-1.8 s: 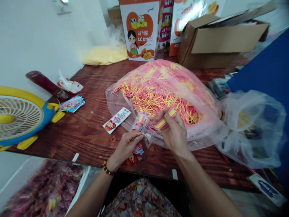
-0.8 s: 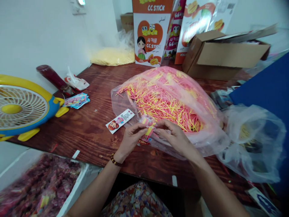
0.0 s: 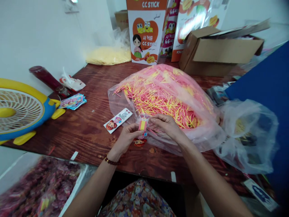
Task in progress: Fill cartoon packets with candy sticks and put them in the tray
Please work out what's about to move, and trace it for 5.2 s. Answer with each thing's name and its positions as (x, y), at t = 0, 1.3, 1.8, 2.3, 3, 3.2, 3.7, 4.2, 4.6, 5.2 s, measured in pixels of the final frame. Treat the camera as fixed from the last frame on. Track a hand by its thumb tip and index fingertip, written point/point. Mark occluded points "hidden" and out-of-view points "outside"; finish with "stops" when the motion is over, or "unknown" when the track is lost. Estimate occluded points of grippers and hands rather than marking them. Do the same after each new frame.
clear cartoon girl packet: hidden hidden hidden hidden (119, 119) (116, 121) (117, 121) (115, 122) (112, 116) (124, 129)
bunch of mostly yellow candy sticks: hidden hidden hidden hidden hidden hidden hidden hidden (188, 110) (163, 125)
left hand: (145, 132)/(144, 129) (142, 126)/(140, 123) (133, 122)/(130, 114) (120, 116)/(117, 115) (121, 115)/(118, 113) (119, 114)/(118, 112) (119, 113)/(118, 115) (115, 112)/(114, 112) (112, 109)/(109, 108) (124, 122)/(121, 122)
right hand: (153, 120)/(150, 122) (165, 125)/(164, 126) (194, 120)/(194, 121) (188, 122)/(189, 124) (189, 121)/(188, 122) (189, 119)/(188, 121) (187, 114)/(188, 117) (186, 115)/(185, 118) (184, 113)/(185, 115) (158, 126)/(158, 125)

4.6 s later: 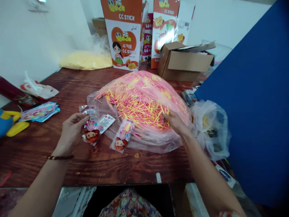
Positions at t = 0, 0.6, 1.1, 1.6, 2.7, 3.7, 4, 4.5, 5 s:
clear cartoon girl packet: (91, 125) (104, 137) (98, 138) (95, 137) (118, 154) (118, 157) (123, 154) (123, 154) (124, 146)
bunch of mostly yellow candy sticks: (165, 112) (145, 128) (147, 127) (161, 122) (142, 131) (133, 131) (147, 122) (144, 120) (132, 131)
left hand: (90, 118)/(86, 117) (104, 130)/(101, 130) (101, 125)/(102, 126) (96, 122)/(97, 123) (122, 139)/(120, 140) (128, 142)/(125, 150) (128, 142)/(129, 147) (129, 140)/(129, 146) unknown
right hand: (162, 115)/(164, 117) (141, 130)/(140, 129) (143, 126)/(141, 127) (162, 127)/(160, 127) (140, 133)/(138, 131) (132, 137)/(131, 138) (143, 116)/(141, 116) (143, 115)/(139, 118) (131, 125)/(128, 125)

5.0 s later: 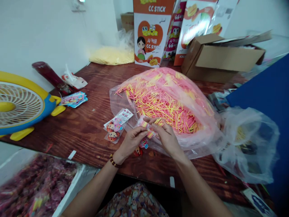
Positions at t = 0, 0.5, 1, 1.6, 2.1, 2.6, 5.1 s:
clear cartoon girl packet: (143, 142) (145, 134) (142, 134) (140, 132) (139, 130) (139, 133) (141, 129)
bunch of mostly yellow candy sticks: (154, 128) (150, 129) (147, 130) (144, 126) (141, 126) (140, 130) (144, 123)
right hand: (153, 122)/(149, 122) (155, 116)/(150, 115) (181, 96)/(179, 96) (153, 121)/(153, 126) (146, 126)/(144, 124) unknown

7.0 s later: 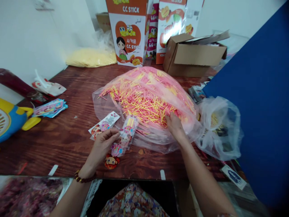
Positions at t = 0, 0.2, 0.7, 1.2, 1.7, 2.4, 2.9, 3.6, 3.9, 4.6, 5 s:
clear cartoon girl packet: (117, 150) (118, 150) (116, 155) (110, 152) (109, 152) (111, 148) (92, 138) (99, 134) (121, 131) (123, 130) (123, 130)
clear cartoon girl packet: hidden hidden hidden hidden hidden hidden hidden hidden (99, 131) (104, 130) (105, 128)
bunch of pink candy sticks: hidden (155, 123) (137, 126) (132, 128) (131, 127) (135, 122) (124, 134) (121, 129) (129, 123) stops
left hand: (120, 135)/(119, 135) (121, 134)/(120, 135) (129, 137)/(127, 140) (127, 137)/(126, 142) (129, 138)/(126, 144) (128, 135)/(128, 140) (127, 128)/(130, 130) (119, 125)/(122, 127) (125, 127)/(125, 120) (106, 123)/(104, 120) (108, 121)/(106, 118)

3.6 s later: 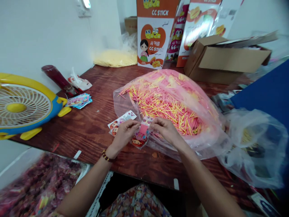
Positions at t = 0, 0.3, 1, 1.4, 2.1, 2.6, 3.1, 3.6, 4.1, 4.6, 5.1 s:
clear cartoon girl packet: (142, 133) (149, 132) (151, 131) stops
clear cartoon girl packet: hidden (118, 127) (122, 127) (122, 125) (120, 125) (120, 126) (120, 125) (142, 144) (141, 152) (146, 150) (146, 147)
bunch of pink candy sticks: (144, 130) (149, 125) stops
bunch of pink and yellow candy sticks: hidden hidden hidden hidden hidden (184, 120) (166, 131) (167, 122) (156, 131) (174, 123) (158, 129)
left hand: (139, 125)/(141, 127) (142, 127)/(142, 121) (124, 120)/(122, 117) (126, 119)/(123, 116) (124, 117)/(122, 114) (122, 117)/(123, 116) (120, 115)/(121, 114) (149, 133)/(145, 134) (150, 139)/(147, 144) (150, 138)/(149, 143) (151, 136)/(151, 139)
right hand: (152, 125)/(153, 129) (159, 118)/(159, 120) (200, 121)/(198, 123) (193, 121)/(195, 121) unknown

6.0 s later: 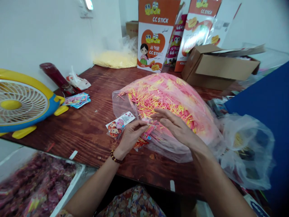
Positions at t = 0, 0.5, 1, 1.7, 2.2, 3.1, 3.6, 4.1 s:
bunch of pink and yellow candy sticks: (147, 131) (147, 130) (145, 128) (147, 128) (145, 123) (145, 128) stops
left hand: (149, 127)/(148, 127) (144, 126)/(146, 127) (149, 134)/(147, 135) (149, 137)/(149, 134) (140, 130)/(141, 130) (141, 136)/(139, 126) (134, 132)/(132, 124) (124, 123)/(123, 119)
right hand: (157, 123)/(151, 119) (157, 125)/(158, 128) (150, 128)/(151, 127) (149, 130)/(151, 132) (151, 125)/(151, 129) (195, 125)/(191, 127) (188, 122)/(187, 123) unknown

